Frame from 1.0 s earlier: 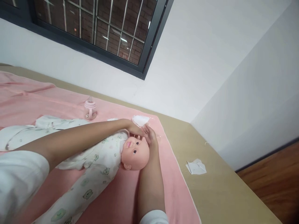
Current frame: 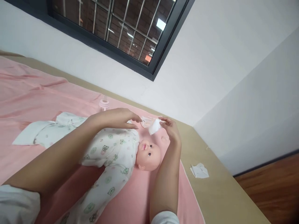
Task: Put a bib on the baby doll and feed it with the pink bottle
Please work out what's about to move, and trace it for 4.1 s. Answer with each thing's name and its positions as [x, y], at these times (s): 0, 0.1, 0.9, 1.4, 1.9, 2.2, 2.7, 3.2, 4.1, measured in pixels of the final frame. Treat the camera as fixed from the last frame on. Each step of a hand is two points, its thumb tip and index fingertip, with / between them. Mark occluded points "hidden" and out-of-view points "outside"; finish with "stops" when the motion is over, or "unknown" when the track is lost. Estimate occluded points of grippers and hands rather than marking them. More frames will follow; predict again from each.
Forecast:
white folded tissue: [155, 127] [152, 127] [136, 133] [143, 129] [141, 118] [137, 144] [137, 152] [136, 152] [137, 144]
left hand: [138, 126]/[141, 122] [137, 125]/[142, 119] [133, 129]/[136, 127] [141, 127]/[142, 126] [145, 113]/[139, 114] [142, 139]/[136, 138] [140, 147]/[138, 146] [140, 146]/[137, 144] [137, 139]/[137, 140]
right hand: [160, 122]/[158, 118] [158, 122]/[155, 118] [146, 122]/[139, 118] [148, 117]/[153, 107] [153, 119]/[157, 109] [160, 125]/[161, 119] [154, 131]/[154, 129] [151, 132]/[150, 131] [152, 133]/[151, 132]

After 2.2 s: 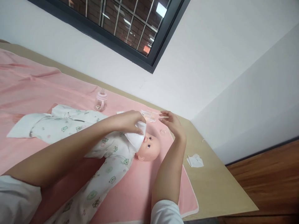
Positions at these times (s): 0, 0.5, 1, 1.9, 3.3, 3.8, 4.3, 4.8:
white folded tissue: [137, 136] [136, 144] [136, 144] [137, 137] [140, 136] [139, 141] [140, 139] [139, 137]
left hand: [141, 131]/[136, 130] [140, 139]/[138, 138] [139, 139]/[136, 137] [136, 132]/[136, 133] [139, 130]/[139, 131] [138, 137]/[137, 139] [139, 134]/[140, 137] [139, 132]/[139, 135]
right hand: [159, 118]/[160, 112] [153, 125]/[153, 123] [149, 125]/[149, 124] stops

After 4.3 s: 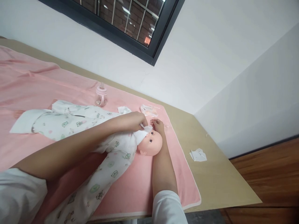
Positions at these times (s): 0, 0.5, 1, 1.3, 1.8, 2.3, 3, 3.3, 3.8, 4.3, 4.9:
white folded tissue: [142, 134] [141, 132] [140, 132] [139, 135] [138, 134] [139, 130] [140, 129] [140, 131] [139, 134] [140, 129] [138, 104]
left hand: [141, 129]/[142, 132] [140, 127]/[141, 130] [137, 126]/[138, 128] [135, 130]/[141, 133] [135, 129]/[140, 132] [136, 125]/[137, 128] [138, 123]/[144, 126] [138, 124]/[148, 130] [137, 126]/[148, 133] [137, 123]/[148, 129] [136, 101]/[140, 107]
right hand: [153, 121]/[152, 120] [153, 121]/[152, 120] [153, 121]/[152, 120] [153, 121]/[152, 120] [153, 121]/[152, 120] [153, 121]/[152, 120] [153, 121]/[152, 120] [153, 121]/[152, 120] [153, 121]/[152, 120] [153, 121]/[152, 120] [155, 107]/[155, 99]

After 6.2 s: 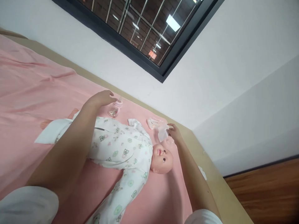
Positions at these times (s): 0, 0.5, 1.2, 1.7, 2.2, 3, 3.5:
pink baby bottle with handles: [115, 108] [115, 108] [115, 108] [116, 108] [115, 107] [114, 107] [115, 96]
white folded tissue: [163, 133] [157, 122] stops
left hand: [115, 99]/[113, 95] [117, 93]/[117, 92] [121, 103]/[115, 95] [120, 113]/[121, 112] [119, 113]/[116, 113] [112, 111]/[109, 110] [113, 93]/[111, 95]
right hand: [167, 130]/[167, 124] [163, 123]/[162, 120] [170, 137]/[173, 136] [168, 141]/[173, 138] unknown

